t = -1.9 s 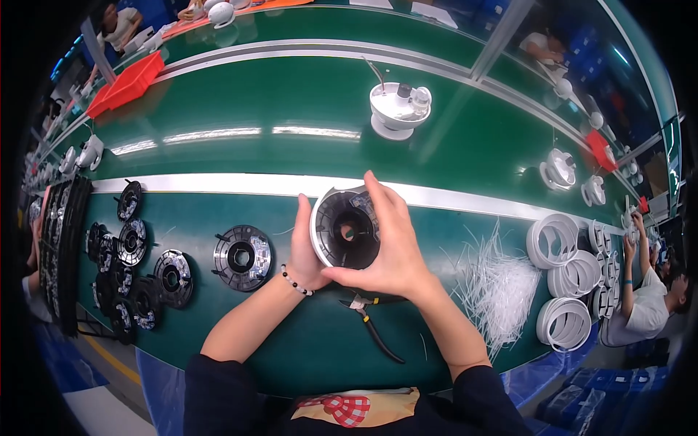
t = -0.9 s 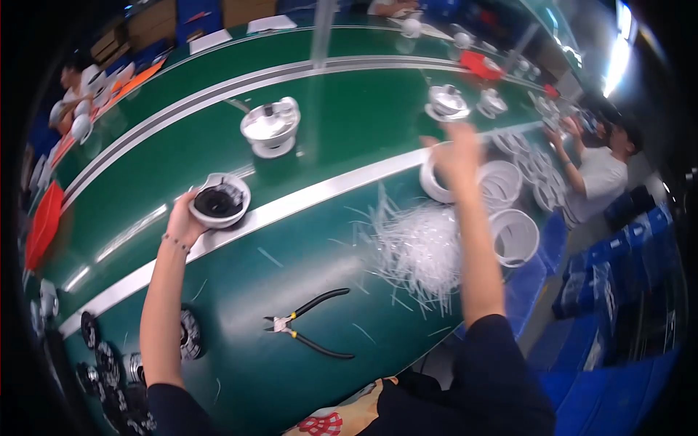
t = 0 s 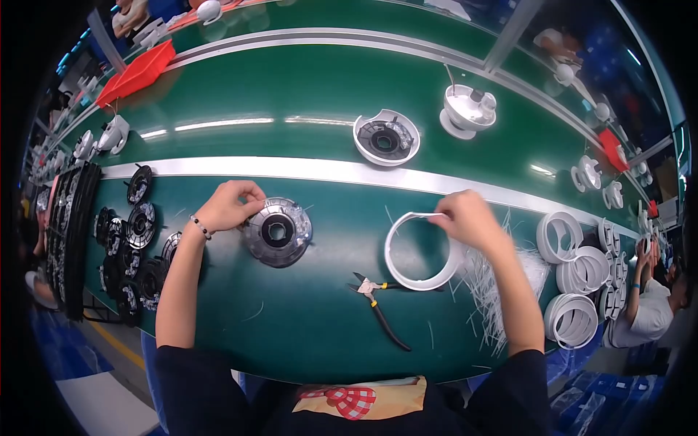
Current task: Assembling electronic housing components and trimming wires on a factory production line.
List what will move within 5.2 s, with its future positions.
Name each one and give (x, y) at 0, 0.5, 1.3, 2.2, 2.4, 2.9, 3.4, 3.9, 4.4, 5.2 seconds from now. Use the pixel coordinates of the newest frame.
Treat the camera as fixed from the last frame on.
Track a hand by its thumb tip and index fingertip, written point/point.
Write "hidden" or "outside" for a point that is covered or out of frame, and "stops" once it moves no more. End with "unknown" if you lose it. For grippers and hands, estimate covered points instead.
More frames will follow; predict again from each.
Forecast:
white ring housing with black disc insert: (386, 138) (406, 143) (397, 126) (491, 158) stops
black disc with circuit board: (276, 231) (289, 253) (289, 253) (289, 253) (286, 250) (361, 203) (348, 210) (345, 216) (351, 214) (359, 133)
white notched plastic ring: (423, 251) (416, 251) (416, 251) (406, 249) (397, 231) (363, 197) (346, 206) (343, 213) (351, 213) (359, 132)
left hand: (263, 208)/(261, 206) (374, 114)/(366, 128) (362, 105)/(365, 95) (264, 214)/(252, 191) (278, 223)/(269, 214) (333, 188)/(354, 176) (315, 170)/(357, 173) (310, 169)/(362, 185) (328, 179)/(362, 181) (283, 137)/(285, 131)
right hand: (437, 219)/(447, 216) (429, 128)/(427, 147) (428, 75)/(411, 112) (392, 281)/(427, 207) (383, 265)/(420, 190) (334, 232)/(400, 161) (324, 239)/(378, 164) (332, 256)/(365, 165) (331, 246)/(386, 171) (540, 224)/(548, 232)

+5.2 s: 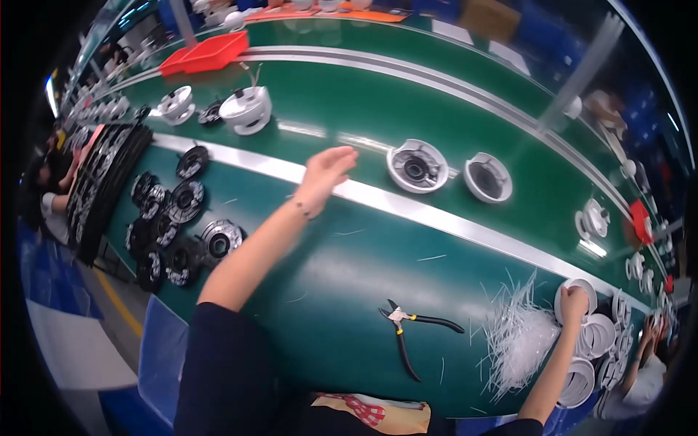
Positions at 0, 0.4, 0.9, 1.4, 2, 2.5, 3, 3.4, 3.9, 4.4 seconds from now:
black disc with circuit board: (417, 168) (417, 168) (441, 166) (472, 195) (433, 166) (460, 174) stops
white notched plastic ring: (417, 167) (417, 167) (442, 165) (473, 197) (434, 164) (461, 173) stops
white notched plastic ring: (575, 300) (553, 249) (439, 274) (444, 274) (433, 278) (421, 262) (399, 262) (413, 228) (393, 221) (399, 223)
black disc with circuit board: (221, 241) (221, 241) (221, 241) (221, 241) (221, 241) (221, 245) (262, 257) (337, 208) (395, 224) (399, 224)
left hand: (348, 156)/(350, 151) (276, 178)/(280, 174) (429, 166)/(428, 174) (446, 207)/(443, 186) (426, 164)/(422, 172) (221, 247)/(211, 216) (263, 238)/(250, 233) (332, 179)/(328, 181) (354, 180)/(402, 188) (360, 183)/(409, 188)
right hand: (564, 285)/(570, 294) (537, 269)/(540, 272) (415, 308)/(424, 308) (515, 171)/(493, 195) (417, 301)/(435, 263) (435, 300)/(430, 290) (388, 290)/(414, 219) (392, 250)/(456, 194) (373, 246)/(440, 188) (373, 249)/(439, 190)

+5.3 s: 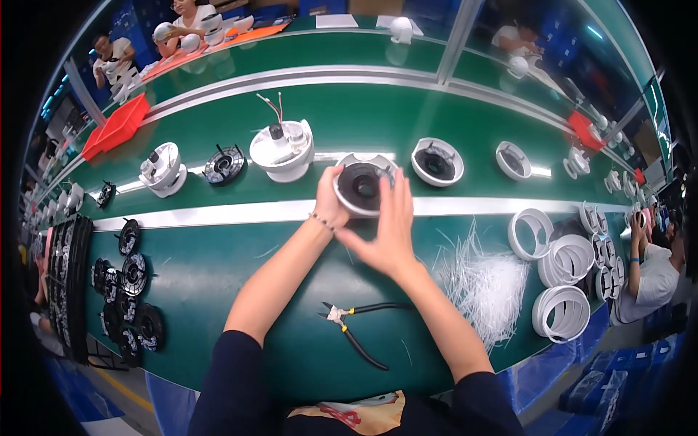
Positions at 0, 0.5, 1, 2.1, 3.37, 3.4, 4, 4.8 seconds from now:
white notched plastic ring: (364, 184) (482, 180) stops
black disc with circuit board: (363, 185) (479, 181) stops
black and yellow wire cutters: (353, 323) (359, 322) (415, 239) (415, 224) (396, 314) (399, 315) (371, 305) (353, 234)
white camera housing with wires: (282, 150) (303, 148) (322, 229) (373, 153) stops
black disc with circuit board: (224, 166) (224, 166) (224, 166) (224, 166) (305, 178) (308, 179) (177, 273) (173, 271)
white camera housing with wires: (162, 169) (162, 169) (162, 169) (162, 169) (162, 169) (162, 169) (162, 169) (277, 148)
left hand: (336, 166)/(362, 164) (304, 154)/(310, 165) (314, 252)/(310, 220) (280, 235)/(282, 231) (305, 192)/(306, 177) (303, 196)/(305, 183) (186, 266)/(174, 250) (264, 141)/(267, 148)
right hand: (336, 242)/(380, 181) (380, 353)/(372, 305) (433, 267)/(429, 223) (440, 238)/(437, 209) (406, 328)/(391, 300) (409, 325)/(394, 297) (384, 312)/(363, 284) (373, 257)/(365, 218)

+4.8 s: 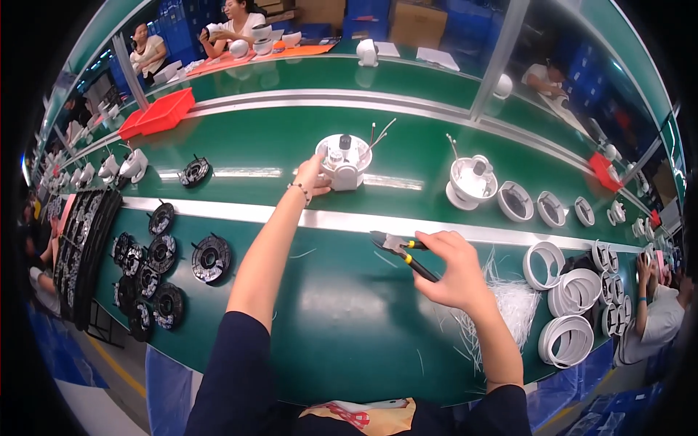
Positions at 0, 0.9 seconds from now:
black and yellow wire cutters: (408, 251) (428, 249)
white camera housing with wires: (344, 161) (404, 252)
left hand: (324, 154)/(324, 162) (361, 278)/(355, 236)
right hand: (423, 273)/(422, 237) (447, 269)/(453, 253)

